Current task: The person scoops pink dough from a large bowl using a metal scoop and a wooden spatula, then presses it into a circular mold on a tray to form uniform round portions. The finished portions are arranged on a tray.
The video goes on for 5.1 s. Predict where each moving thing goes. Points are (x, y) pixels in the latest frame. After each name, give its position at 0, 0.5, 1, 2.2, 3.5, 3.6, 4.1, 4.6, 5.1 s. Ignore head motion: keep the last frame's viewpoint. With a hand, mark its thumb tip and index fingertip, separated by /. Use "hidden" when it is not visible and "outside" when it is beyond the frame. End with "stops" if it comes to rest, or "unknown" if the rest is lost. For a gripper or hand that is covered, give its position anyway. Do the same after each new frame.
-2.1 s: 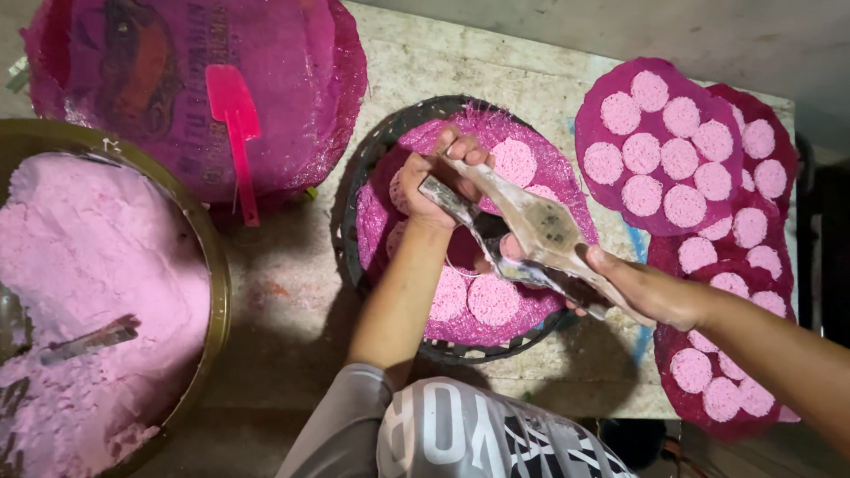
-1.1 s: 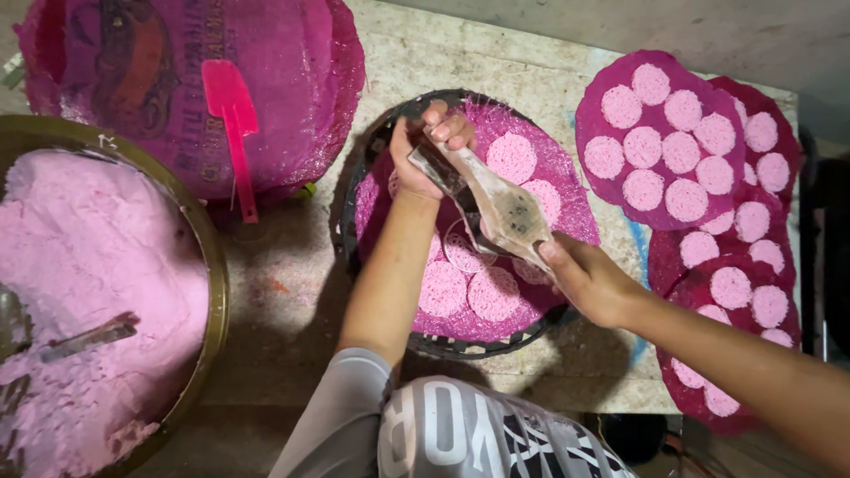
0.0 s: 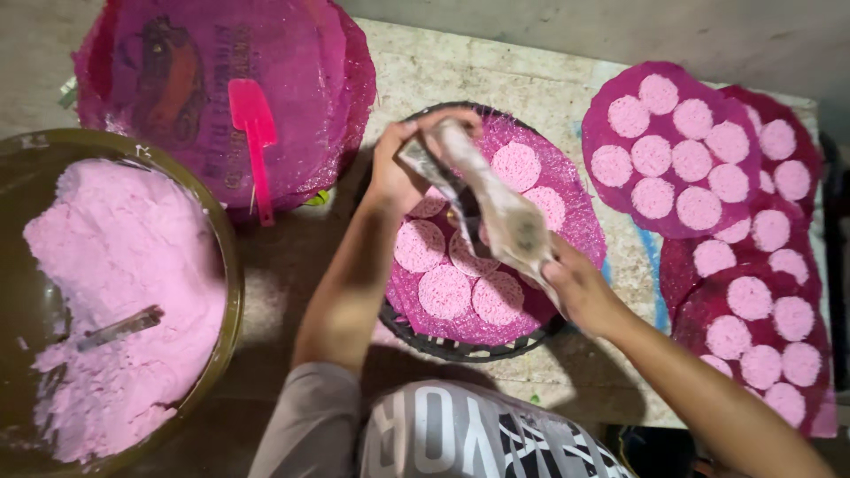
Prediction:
metal dough press: (494, 215) (668, 240) (685, 262) (475, 180) (490, 170) (491, 171) (580, 176) (672, 258) (670, 274)
white ring mold: (474, 252) (486, 255) (482, 205) hidden (474, 203) (474, 203) (478, 206) (461, 154) (447, 150)
left hand: (422, 135)/(448, 127) (476, 285)/(492, 213) (475, 235)/(482, 158) (373, 108)/(394, 124) (408, 98)/(419, 112) (409, 100)/(420, 115) (483, 233)/(455, 178) (470, 184)/(442, 111) (455, 159)/(434, 107)
right hand: (541, 260)/(520, 239) (669, 327)/(632, 254) (692, 347)/(640, 279) (515, 192)/(524, 224) (529, 182)/(535, 206) (528, 182)/(532, 203) (617, 246)/(563, 232) (675, 316)/(623, 300) (673, 325)/(626, 310)

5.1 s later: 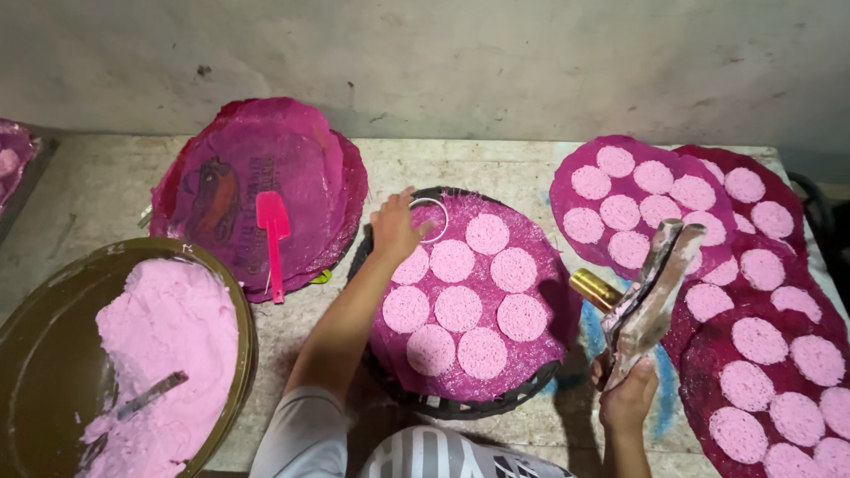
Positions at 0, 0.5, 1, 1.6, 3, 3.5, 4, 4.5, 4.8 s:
metal dough press: (643, 308) (642, 311) (630, 302) outside outside outside outside (32, 449) outside
long flat dough knife: (150, 394) (150, 394) (150, 394) (150, 394) (141, 392) (176, 377) (149, 446) (87, 425) (79, 425)
left hand: (433, 227)/(410, 188) (422, 203)/(423, 196) (428, 199)/(425, 192) outside outside outside outside (65, 444)/(50, 417) (11, 467)/outside
right hand: (655, 359)/(611, 350) (653, 367)/(609, 353) (631, 355)/(597, 345) outside/(419, 463) (164, 396)/(161, 389) (170, 388)/(174, 378) (118, 467)/(120, 449) (78, 447)/(49, 435) (85, 443)/(58, 428)

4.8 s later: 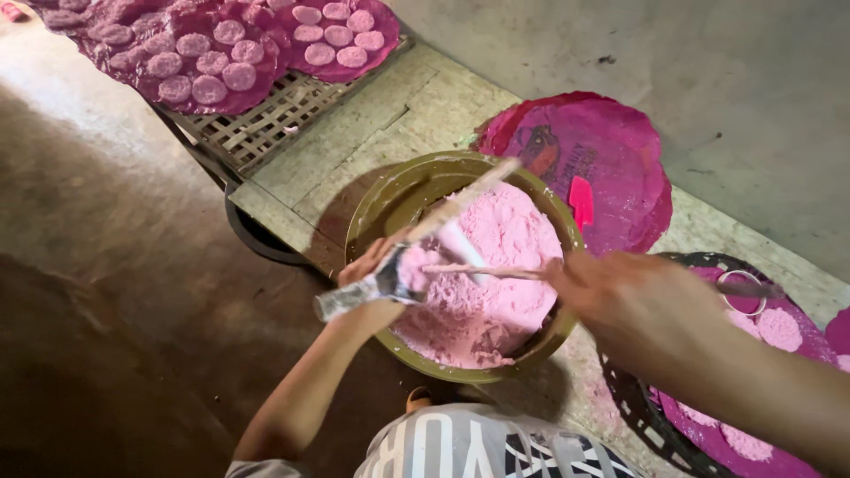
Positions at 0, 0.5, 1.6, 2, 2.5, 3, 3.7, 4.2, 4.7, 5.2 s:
metal dough press: (405, 263) (388, 255) (387, 214) (373, 198) (434, 245) (696, 390) outside outside outside outside
white ring mold: (741, 292) (741, 292) (741, 292) (741, 292) (741, 292) (741, 292) (741, 292) (741, 292) (741, 292) (651, 335)
long flat dough knife: (494, 272) (479, 261) (469, 243) (453, 257) (502, 294) (502, 282) stops
round black basket tray: (717, 365) (717, 365) (717, 365) (717, 365) (717, 365) (717, 365) (715, 355) (698, 355) (723, 351) (723, 351)
magenta mesh sheet with dough rounds: (744, 369) (744, 369) (744, 369) (744, 369) (744, 369) (744, 369) (732, 357) (717, 350) (734, 341) (734, 341)
left hand: (427, 270)/(414, 226) (412, 259)/(406, 234) (410, 229)/(393, 198) (403, 224)/(381, 192) (446, 279)/(452, 269) (638, 406)/(647, 378) (765, 276)/(778, 248) (621, 293)/(622, 284) (646, 380)/(632, 327) (667, 363)/(679, 292)
right hand: (586, 300)/(552, 273) (594, 290)/(559, 254) (493, 279)/(480, 257) (479, 289)/(465, 260) (529, 282)/(543, 220) (789, 455)/(826, 402) outside/(815, 450) outside/(827, 455) outside/(791, 439) outside/(812, 457)

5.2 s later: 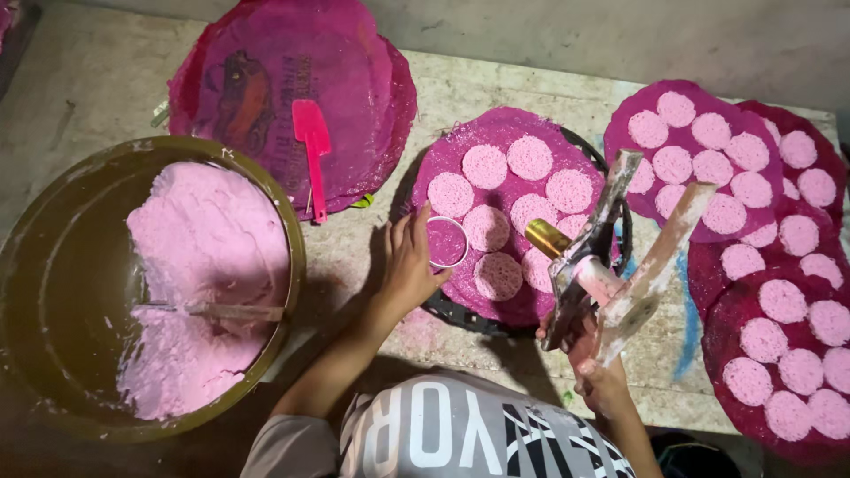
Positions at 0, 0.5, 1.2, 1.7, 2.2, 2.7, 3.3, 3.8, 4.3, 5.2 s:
metal dough press: (608, 276) (492, 253) (449, 203) (454, 192) (463, 203) (442, 188) (340, 108) (350, 107) stops
white ring mold: (444, 242) (437, 233) (426, 218) (426, 218) (426, 218) (426, 218) (434, 233) (415, 241) (376, 300) (366, 286)
left hand: (450, 270)/(423, 203) (397, 178)/(444, 151) (340, 151)/(359, 145) (355, 131)/(376, 133) (365, 141)/(383, 141) (350, 125)/(371, 127) (441, 268)/(400, 218) (438, 269)/(389, 221) (395, 297)/(365, 264) (434, 181)/(431, 174)
right hand: (579, 364)/(566, 299) (557, 290)/(504, 303) (490, 202)/(492, 254) (493, 201)/(500, 218) (495, 204)/(506, 250) (484, 201)/(483, 206) (363, 154)/(393, 116) (607, 228)/(646, 198) (611, 260)/(626, 248) (614, 240)/(621, 236)

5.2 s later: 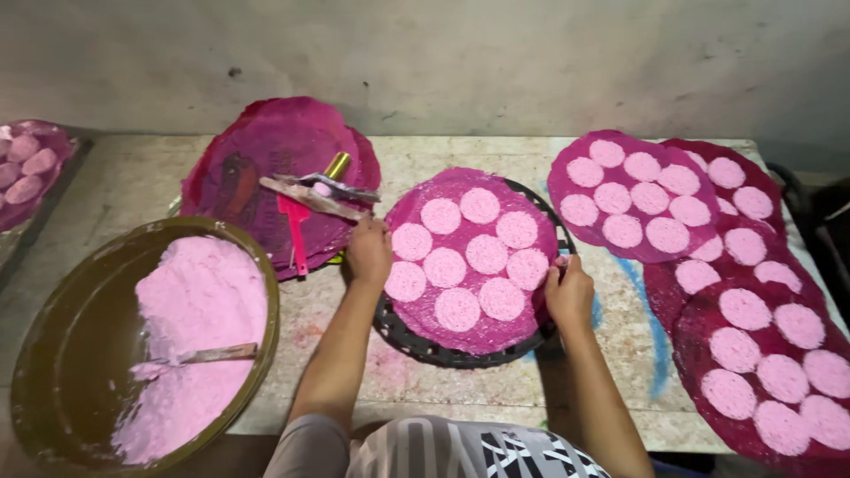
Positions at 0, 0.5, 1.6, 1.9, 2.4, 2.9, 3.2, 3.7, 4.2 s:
metal dough press: (321, 191) (321, 191) (321, 191) (321, 191) (321, 191) (321, 191) (321, 191) (346, 170) (498, 202)
white ring mold: (339, 336) (338, 332) (338, 332) (338, 332) (338, 332) (338, 335) (338, 337) (385, 320) (437, 280)
magenta mesh sheet with dough rounds: (469, 259) (459, 241) (658, 254) (677, 241) (654, 255) (647, 276) stops
left hand: (388, 234)/(385, 228) (392, 202)/(389, 198) (582, 206)/(587, 196) (586, 203)/(594, 188) (395, 256)/(389, 238) (374, 309)/(356, 292) (318, 340)/(303, 330) (360, 323)/(355, 323) (426, 267)/(412, 256)
right hand: (554, 265)/(559, 261) (546, 239)/(550, 237) (767, 291)/(775, 291) (605, 303)/(614, 295) (585, 295)/(589, 297) (570, 289)/(604, 270) (378, 239)/(388, 195) (357, 203)/(381, 188) (531, 241)/(515, 258)

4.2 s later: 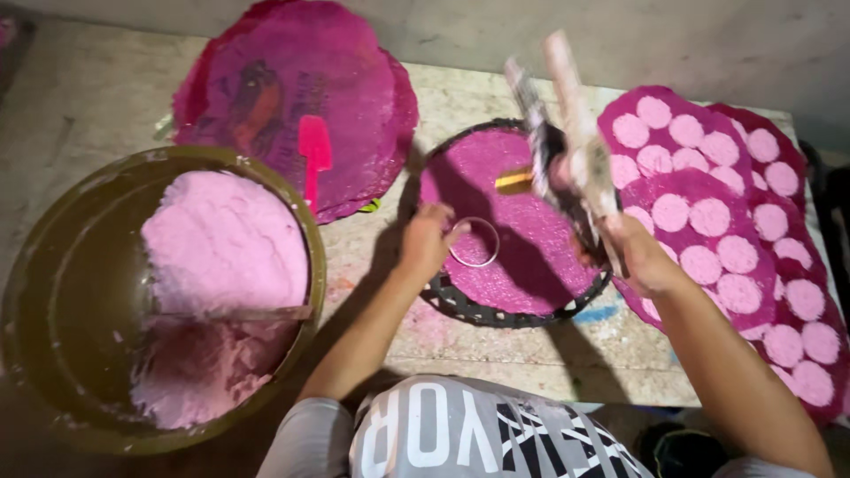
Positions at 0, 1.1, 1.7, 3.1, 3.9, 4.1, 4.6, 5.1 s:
metal dough press: (568, 166) (494, 221) (484, 219) (600, 211) (498, 310) (508, 432) outside (37, 401)
white ring mold: (474, 242) (476, 242) (476, 242) (471, 245) (438, 187) stops
left hand: (466, 226)/(450, 213) (407, 164)/(427, 182) (399, 157)/(420, 174) (477, 275)/(462, 200) (513, 340)/(532, 284) (499, 393)/(515, 365) (302, 447)/(311, 426) (35, 473)/(50, 443)
right hand: (606, 213)/(573, 228) (533, 216)/(551, 249) (524, 214)/(538, 253) (621, 259)/(576, 275) (567, 370)/(580, 339) (597, 447)/(589, 364) outside/(463, 473) (52, 243)/outside

